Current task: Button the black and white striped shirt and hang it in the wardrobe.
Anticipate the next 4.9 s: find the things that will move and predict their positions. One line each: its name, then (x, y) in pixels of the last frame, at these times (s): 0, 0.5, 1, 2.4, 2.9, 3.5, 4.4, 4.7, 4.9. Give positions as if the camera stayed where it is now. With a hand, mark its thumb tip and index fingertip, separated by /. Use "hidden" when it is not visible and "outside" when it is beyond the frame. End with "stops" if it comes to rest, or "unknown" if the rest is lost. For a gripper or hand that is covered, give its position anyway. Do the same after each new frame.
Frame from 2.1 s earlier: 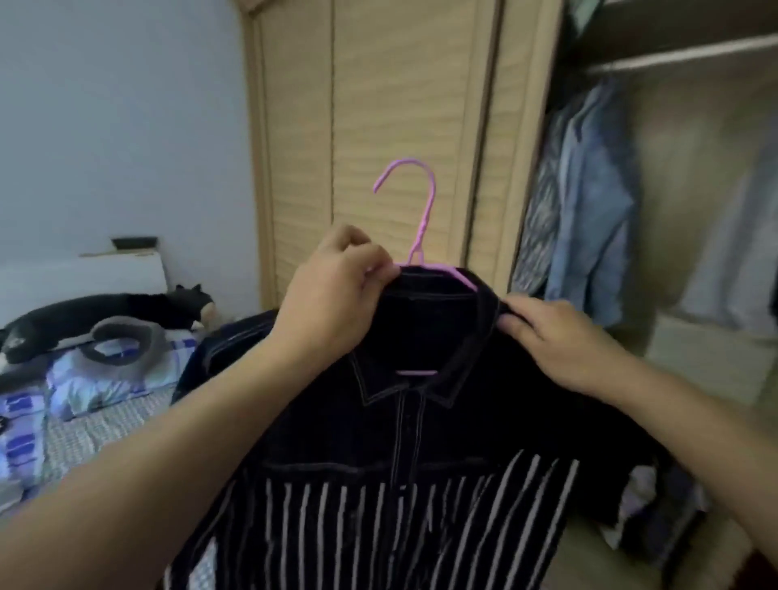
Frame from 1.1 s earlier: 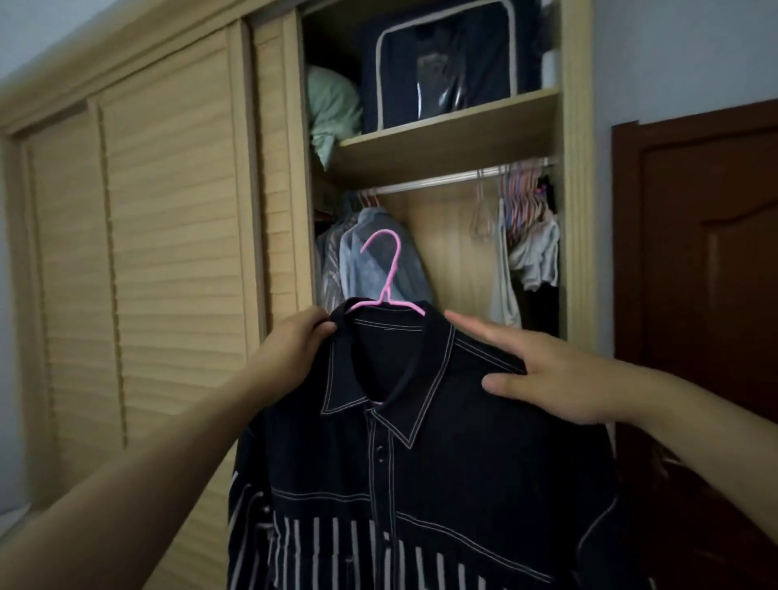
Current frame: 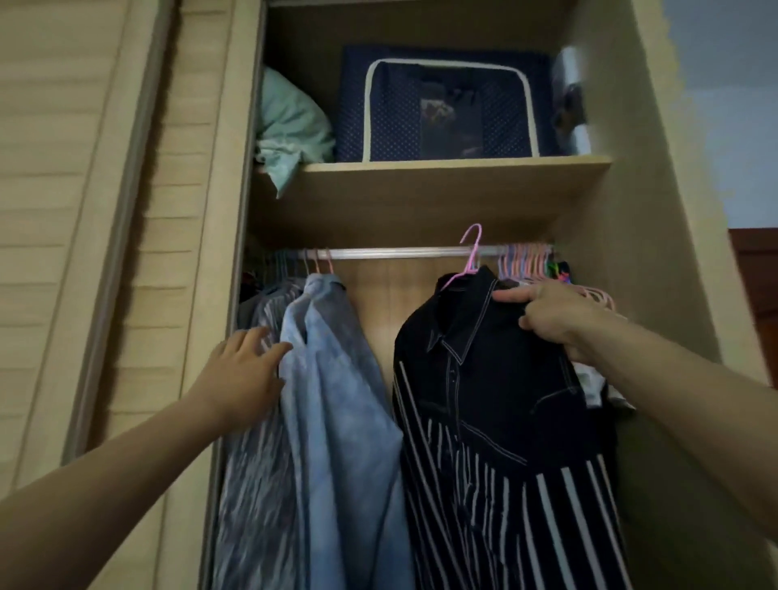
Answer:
black shirt with white-striped lower half: (498, 438) (427, 375) (429, 393) (351, 412) (352, 421) stops
bright pink hanger: (470, 266) (412, 254) (403, 277) (337, 273) stops
pale pink wire hanger: (588, 286) (588, 286) (588, 286) (588, 286) (588, 286) (456, 303) (448, 301) (437, 284) (430, 294)
left hand: (282, 391)/(278, 360) (264, 361)/(258, 329) (259, 359)/(256, 328) (309, 460)/(310, 426) (312, 458)/(314, 439) (303, 459)/(301, 451) (303, 456)/(306, 449) stops
right hand: (528, 321)/(489, 298) (418, 293)/(415, 271) (410, 322)/(402, 308) (507, 313)/(509, 297) (525, 307)/(525, 302) (505, 305)/(509, 291) (500, 295)/(503, 291) (481, 278)/(483, 272) (472, 301)/(473, 297)

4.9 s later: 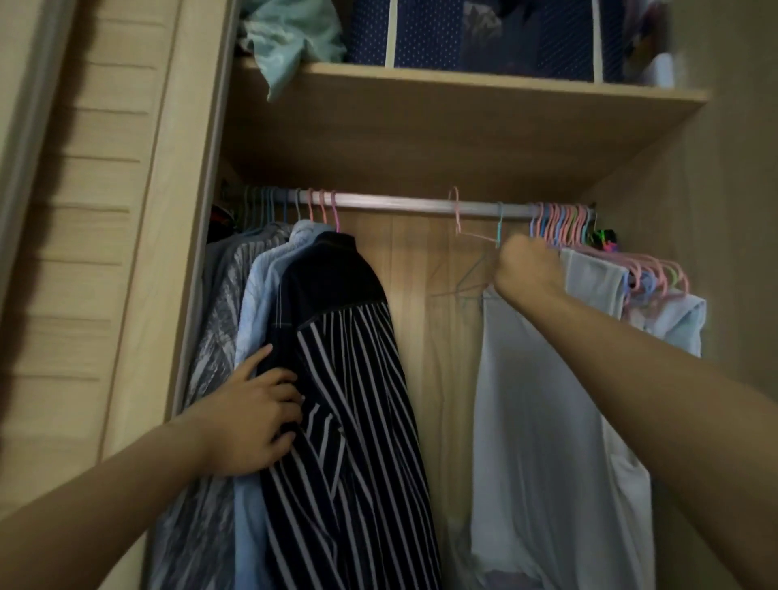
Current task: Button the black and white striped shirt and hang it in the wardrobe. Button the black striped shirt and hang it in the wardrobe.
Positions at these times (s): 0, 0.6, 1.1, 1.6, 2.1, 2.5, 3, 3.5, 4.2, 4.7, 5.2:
pale pink wire hanger: (462, 248) (463, 258) (434, 258) (419, 248) (445, 254) (530, 418) hidden hidden hidden hidden hidden
left hand: (288, 435)/(286, 432) (298, 437)/(305, 416) (301, 427)/(301, 423) (266, 439)/(274, 429) (271, 442)/(278, 430) outside unknown
right hand: (512, 262)/(512, 258) (487, 271)/(497, 291) (395, 239)/(411, 261) (386, 267)/(378, 270) (425, 298)/(412, 280) outside unknown

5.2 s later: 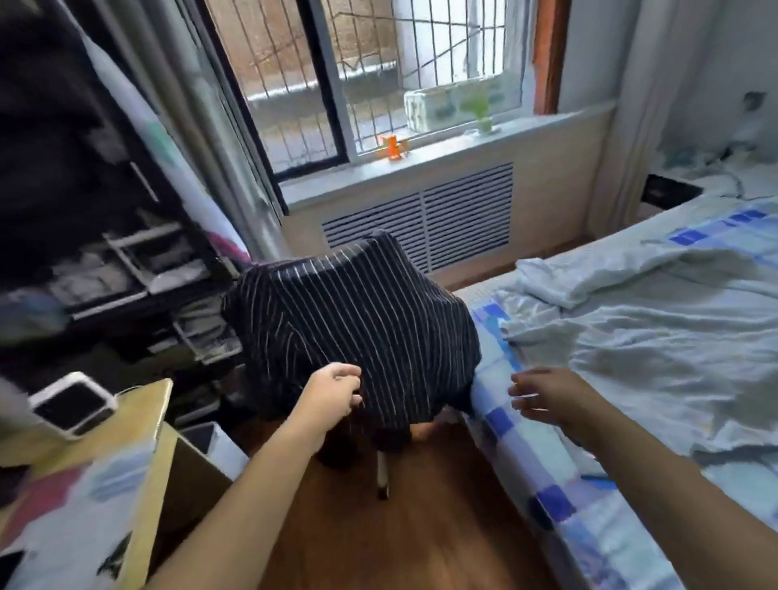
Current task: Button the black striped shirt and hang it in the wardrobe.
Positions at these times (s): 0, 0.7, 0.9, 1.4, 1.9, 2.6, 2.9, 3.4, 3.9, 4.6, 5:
black pinstriped shirt: (359, 322) (313, 314) (321, 315) (335, 277) (400, 264) (708, 358) outside hidden outside hidden hidden
left hand: (351, 380)/(361, 375) (286, 257)/(276, 273) (285, 250)/(277, 260) (355, 276)/(372, 276) (311, 299)/(315, 263) (695, 304)/(704, 215) outside unknown
right hand: (518, 384)/(511, 384) (362, 286)/(374, 259) (366, 287)/(378, 259) (346, 228)/(347, 256) (413, 180)/(396, 183) outside unknown

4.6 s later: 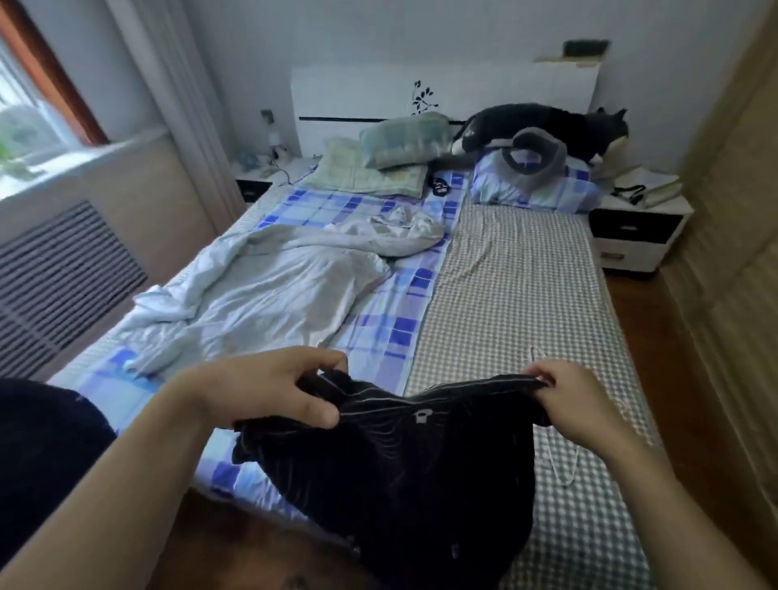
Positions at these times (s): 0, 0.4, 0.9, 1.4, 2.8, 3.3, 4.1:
pale pink wire hanger: (563, 444) (563, 444) (563, 444) (563, 444) (447, 437) (454, 425) (441, 426)
black pinstriped shirt: (419, 474) (470, 467) (438, 435) (446, 465) (418, 504) (421, 487) (407, 496)
left hand: (342, 423)/(332, 399) (310, 307)/(313, 299) (393, 326)/(386, 333) (410, 383)/(400, 382) (416, 479)/(422, 479) (367, 427)/(370, 434) (374, 491)/(368, 455)
right hand: (524, 389)/(522, 393) (582, 421)/(513, 367) (534, 353)/(540, 367) (540, 422)/(566, 422) (470, 452)/(477, 417) (476, 444)/(484, 412) (461, 441)/(468, 408)

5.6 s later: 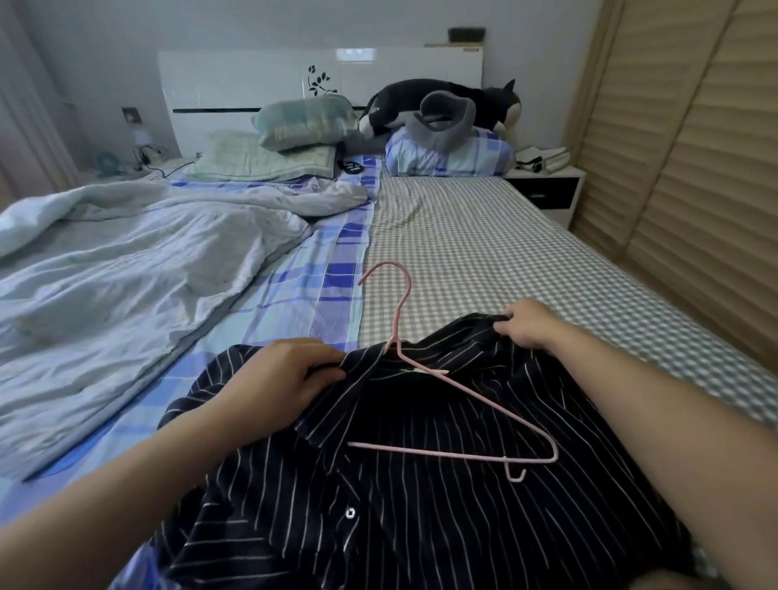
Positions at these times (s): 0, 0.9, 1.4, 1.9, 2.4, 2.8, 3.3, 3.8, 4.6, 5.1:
pale pink wire hanger: (407, 395) (399, 302) (457, 281) (416, 240) (414, 301) stops
black pinstriped shirt: (419, 487) (422, 423) (451, 398) (428, 371) (418, 447) (428, 469) (455, 495) (449, 460) (447, 448) (419, 419)
left hand: (341, 369)/(345, 370) (330, 279)/(335, 279) (392, 252)/(384, 257) (381, 230)/(372, 228) (353, 433)/(338, 387) (262, 517)/(249, 513) outside/(396, 549) (408, 444)/(413, 429) (403, 349)/(409, 356) (404, 339)/(394, 326)
right hand: (494, 326)/(505, 319) (564, 202)/(554, 207) (594, 131)/(583, 146) (503, 306)/(511, 276) (501, 371)/(517, 353) (544, 476)/(551, 440) (558, 485)/(564, 465) (599, 396)/(604, 385) (493, 333)/(488, 343) (428, 337)/(449, 327)

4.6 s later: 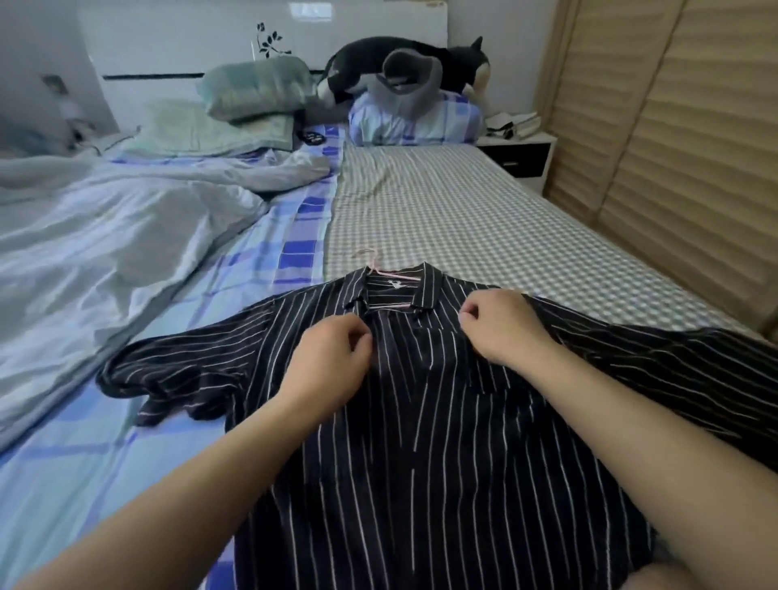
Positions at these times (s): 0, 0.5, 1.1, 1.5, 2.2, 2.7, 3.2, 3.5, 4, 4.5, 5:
black pinstriped shirt: (419, 444) (391, 410) (399, 392) (400, 381) (400, 373) (395, 363) (396, 366) (398, 368) (396, 362) stops
left hand: (365, 334)/(372, 342) (370, 322)/(359, 307) (394, 286)/(396, 295) (386, 295)/(375, 274) (403, 299)/(392, 301) (405, 284)/(393, 283) (384, 302)/(392, 295) (391, 296)/(385, 289) (398, 288)/(388, 284) (398, 293)/(382, 281) (397, 293)/(390, 285)
right hand: (467, 309)/(462, 321) (397, 318)/(420, 305) (432, 277)/(423, 277) (432, 303)/(440, 271) (414, 295)/(405, 285) (403, 285)/(397, 286) (406, 305)/(398, 284) (412, 304)/(403, 295) (398, 298)/(393, 292) stops

